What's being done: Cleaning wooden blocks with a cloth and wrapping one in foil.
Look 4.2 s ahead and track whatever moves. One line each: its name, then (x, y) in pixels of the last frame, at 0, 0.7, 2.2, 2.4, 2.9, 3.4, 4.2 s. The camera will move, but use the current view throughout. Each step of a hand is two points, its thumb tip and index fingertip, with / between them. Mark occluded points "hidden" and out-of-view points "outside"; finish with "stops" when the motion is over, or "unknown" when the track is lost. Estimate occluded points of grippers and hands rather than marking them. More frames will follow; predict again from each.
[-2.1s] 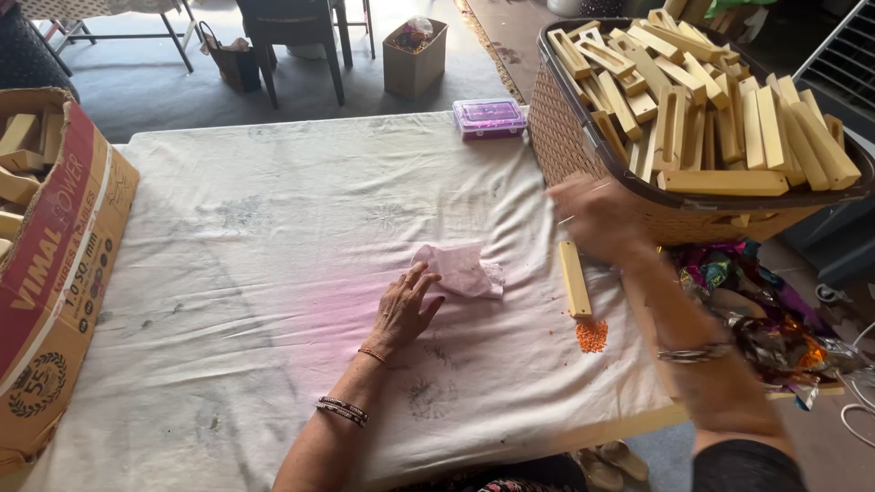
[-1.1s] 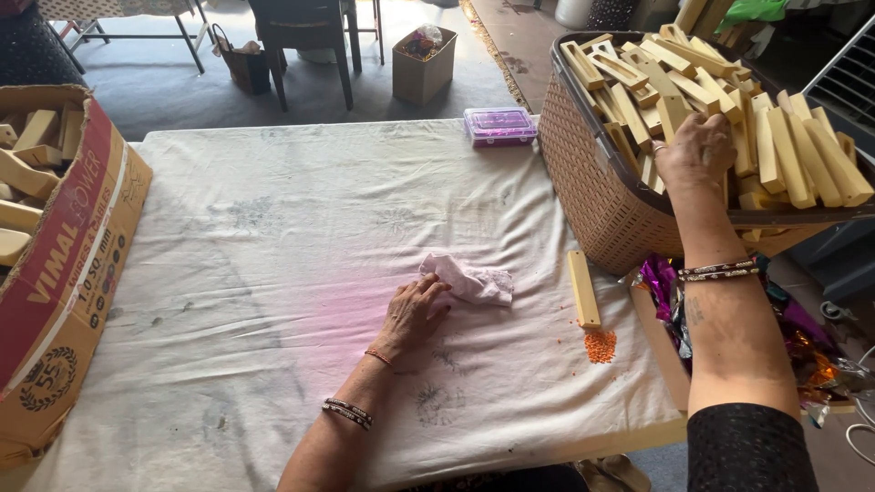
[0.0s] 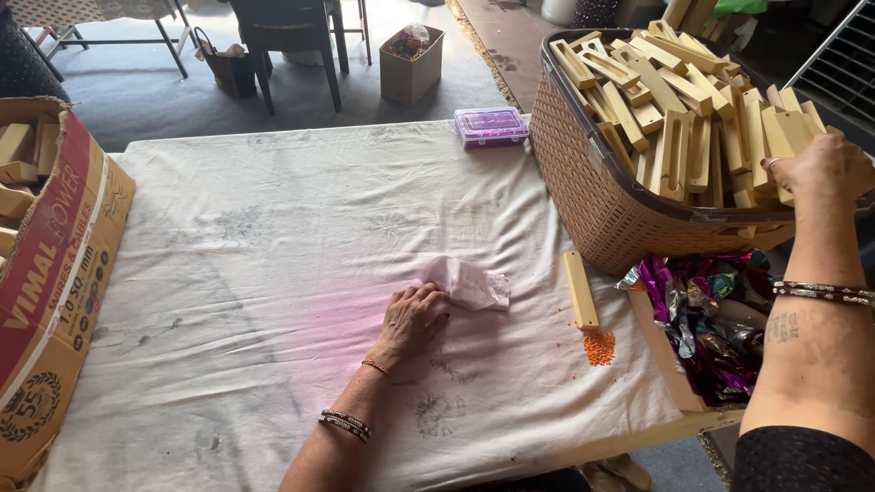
slotted wooden block: hidden (520, 208) (511, 260) stops
slotted wooden block: hidden (516, 195) (534, 237) stops
slotted wooden block: hidden hidden (752, 107) (744, 114) (608, 129) (553, 227) (557, 240)
slotted wooden block: hidden hidden (767, 110) (760, 114) (628, 117) hidden hidden
left hand: (446, 319)/(447, 297) (447, 315)/(444, 289) (448, 316)/(448, 296) (447, 318)/(448, 297) (448, 317)/(448, 296) (449, 318)/(447, 299) (424, 290)/(414, 271)
right hand: (767, 170)/(821, 165) (534, 226)/(537, 211) (747, 133)/(778, 128) (730, 149)/(769, 133) (615, 171)/(647, 144) (551, 239)/(569, 222) (450, 286)/(448, 276)

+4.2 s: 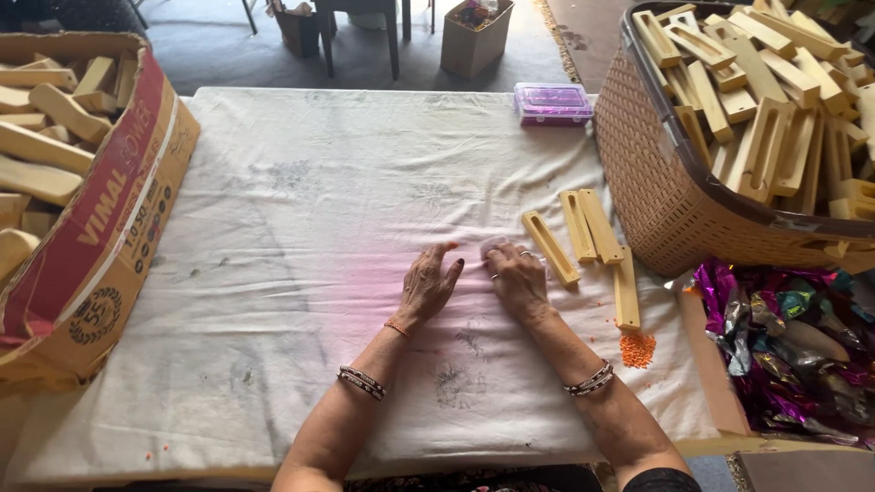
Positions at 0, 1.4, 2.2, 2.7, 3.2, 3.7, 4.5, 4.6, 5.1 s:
pale pink cloth: (498, 251) hidden (524, 262) (471, 262) (455, 271) (469, 268) (523, 237) (542, 234) (526, 240)
slotted wooden block: (550, 247) (469, 260) (472, 253) (502, 264) (500, 265) (491, 253) (497, 263) stops
left hand: (461, 263)/(453, 243) (474, 268)/(462, 244) (460, 264)/(442, 259) (472, 278)/(458, 290) (471, 284)/(462, 271) (474, 278)/(456, 280) (472, 282)/(462, 281) (464, 273)/(459, 286) (470, 286)/(460, 271)
right hand: (486, 263)/(486, 253) (486, 279)/(480, 250) (524, 288)/(514, 272) (471, 272)/(468, 241) (472, 269)/(473, 265) (481, 268)/(473, 260) (516, 242)/(528, 244) (538, 237)/(540, 238) (524, 249)/(525, 244)

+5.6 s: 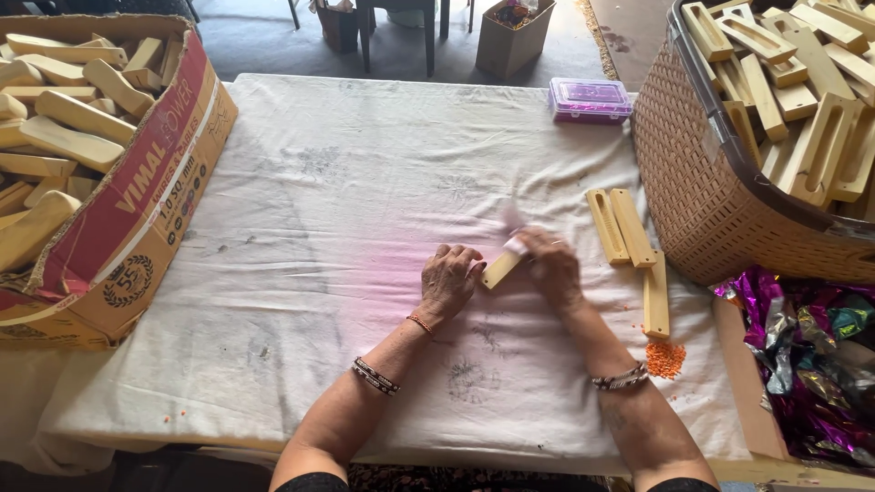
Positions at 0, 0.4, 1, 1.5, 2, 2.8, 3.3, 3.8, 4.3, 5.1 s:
pale pink cloth: (517, 238) (485, 260) (530, 229) (506, 251) (489, 263) (556, 243) (530, 231) (513, 253) (479, 248) (492, 240)
slotted wooden block: (503, 265) (530, 250) (513, 256) (510, 268) (534, 254) (515, 259) (512, 263) (505, 267) (524, 253) (511, 259)
left hand: (485, 265)/(478, 260) (492, 278)/(483, 252) (498, 285)/(486, 266) (493, 284)/(485, 268) (498, 282)/(483, 268) (493, 270)/(483, 269) (499, 287)/(484, 268) (491, 267)/(486, 266) (483, 261)/(478, 260) (505, 261)/(520, 255)
right hand: (532, 247)/(515, 238) (495, 259)/(487, 254) (551, 237)/(539, 220) (525, 248)/(520, 240) (496, 267)/(493, 254) (558, 235)/(558, 226) (540, 244)/(538, 234) (520, 254)/(518, 247) (497, 262)/(493, 250) (503, 261)/(503, 250)

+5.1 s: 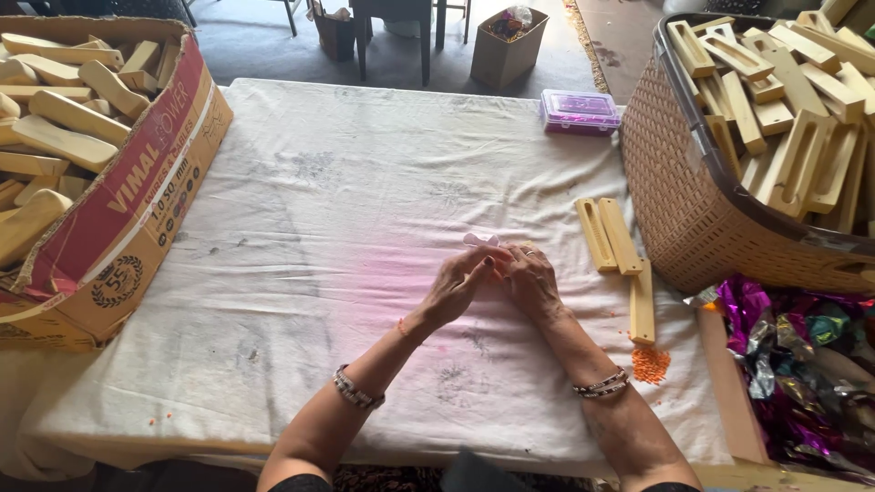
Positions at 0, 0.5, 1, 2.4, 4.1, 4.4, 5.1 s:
pale pink cloth: (483, 245) (486, 242) (485, 240) (508, 265) (510, 264) (519, 261) (519, 265)
slotted wooden block: (500, 262) (484, 267) (480, 269) (517, 254) (517, 254) hidden hidden
left hand: (494, 264)/(509, 258) outside/(658, 478) (557, 372)/(589, 355) (492, 267)/(492, 256) stops
right hand: (493, 265)/(493, 254) (503, 258)/(497, 246) (501, 262)/(495, 245) outside unknown

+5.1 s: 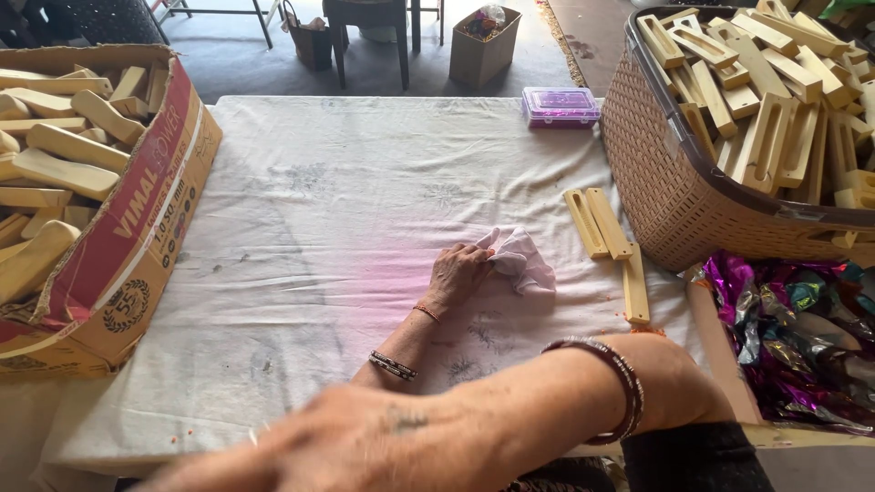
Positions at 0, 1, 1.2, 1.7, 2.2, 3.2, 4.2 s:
pale pink cloth: (517, 260) (495, 244) (498, 239) (488, 252) (538, 224) (500, 248) (519, 271)
slotted wooden block: hidden hidden (490, 266) (528, 253) (510, 258) (500, 266) (530, 253)
right hand: outside/(196, 482) (501, 259)/(492, 246) (503, 255)/(502, 244) (497, 254)/(493, 242) (539, 237)/(533, 228) (521, 253)/(511, 248) (526, 456)/(517, 438)

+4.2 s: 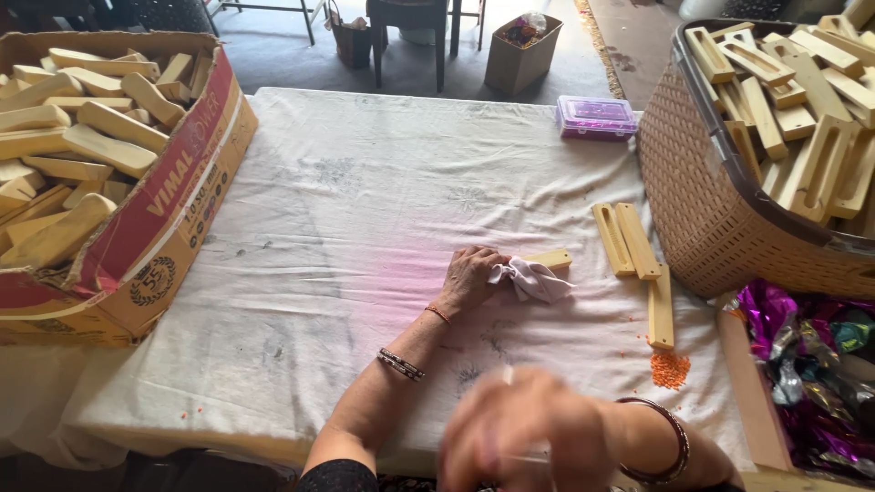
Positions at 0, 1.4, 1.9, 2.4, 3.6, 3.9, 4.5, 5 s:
pale pink cloth: (530, 279) (535, 279) (537, 279) (536, 279) (506, 262) (587, 238) stops

